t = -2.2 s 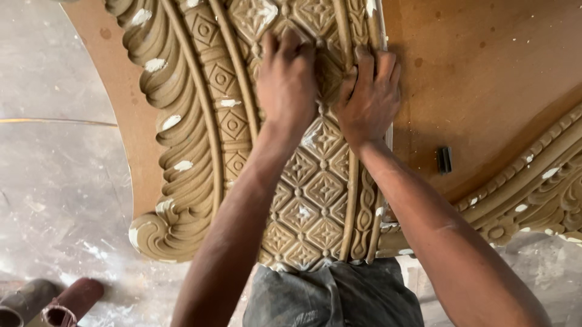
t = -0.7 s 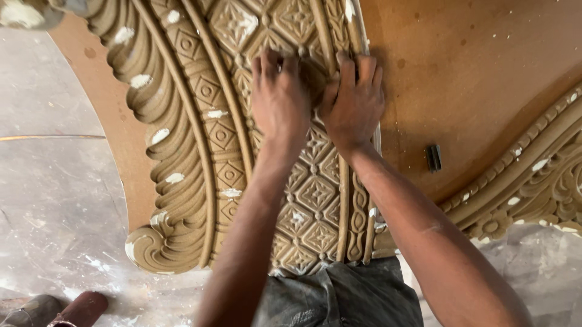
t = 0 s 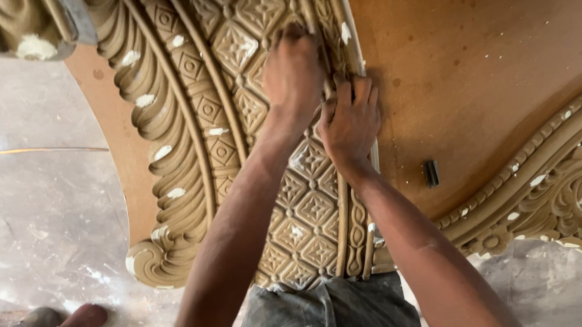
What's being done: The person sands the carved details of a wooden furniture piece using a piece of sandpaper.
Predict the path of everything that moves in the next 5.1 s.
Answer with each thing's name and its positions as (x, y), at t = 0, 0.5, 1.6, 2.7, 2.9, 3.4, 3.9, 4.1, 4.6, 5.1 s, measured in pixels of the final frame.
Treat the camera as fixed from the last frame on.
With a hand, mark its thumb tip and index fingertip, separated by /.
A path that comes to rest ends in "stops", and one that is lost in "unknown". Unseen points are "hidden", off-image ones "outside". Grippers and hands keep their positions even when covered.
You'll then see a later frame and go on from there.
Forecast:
small gray piece of sandpaper: (298, 30) (304, 41) hidden hidden hidden hidden (237, 52) (248, 33) (243, 55) (239, 76)
left hand: (299, 50)/(301, 51) (301, 58)/(302, 55) (221, 77)/(223, 77) (225, 72)/(224, 75) (220, 72)/(224, 76) (209, 69)/(217, 76) (233, 58)/(238, 58) (243, 49)/(247, 42) (250, 63)/(247, 59) (243, 85)/(246, 66)

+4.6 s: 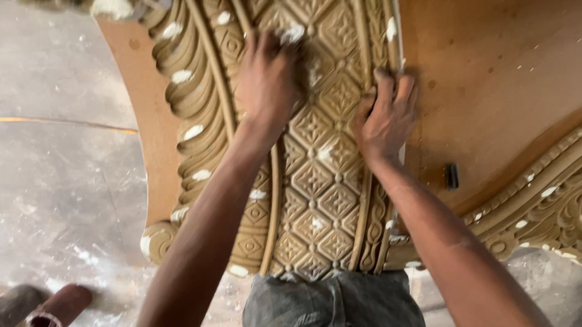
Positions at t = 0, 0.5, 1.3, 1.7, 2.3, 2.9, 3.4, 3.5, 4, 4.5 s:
small gray piece of sandpaper: (286, 40) (279, 62) (309, 29) (310, 29) (322, 11) (332, 8) hidden hidden hidden outside
left hand: (292, 50)/(288, 45) (282, 71)/(287, 52) (297, 52)/(303, 35) (300, 55)/(308, 34) (317, 22)/(316, 5) (329, 8)/outside (298, 32)/(331, 28) (291, 31)/(334, 27) (290, 25)/(331, 22) (300, 13)/(340, 8)

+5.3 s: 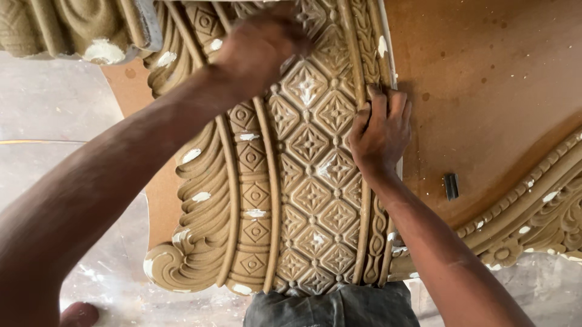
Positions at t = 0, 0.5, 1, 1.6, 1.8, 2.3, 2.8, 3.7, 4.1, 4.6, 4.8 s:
small gray piece of sandpaper: (279, 26) (250, 32) (259, 18) hidden hidden hidden hidden (278, 12) hidden hidden hidden
left hand: (266, 49)/(304, 41) (240, 34)/(246, 29) (257, 25)/(246, 13) (241, 45)/(249, 36) (251, 39)/(273, 39) (254, 32)/(264, 26) (258, 17)/(255, 5) (279, 11)/(266, 7) (253, 10)/outside (287, 7)/outside (281, 0)/outside

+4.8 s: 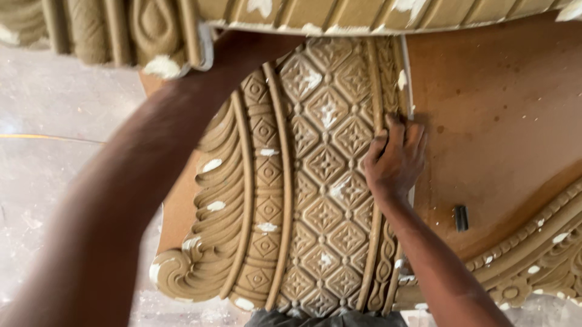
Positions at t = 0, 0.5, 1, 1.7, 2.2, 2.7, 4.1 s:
left hand: (315, 31)/outside (322, 20)/(332, 5) (288, 30)/(286, 29) (344, 15)/(343, 6) unknown

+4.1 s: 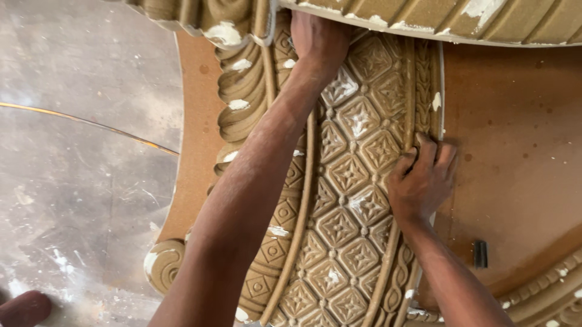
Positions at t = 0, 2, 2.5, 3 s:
right hand: (414, 154)/(422, 139) (392, 104)/(390, 84) stops

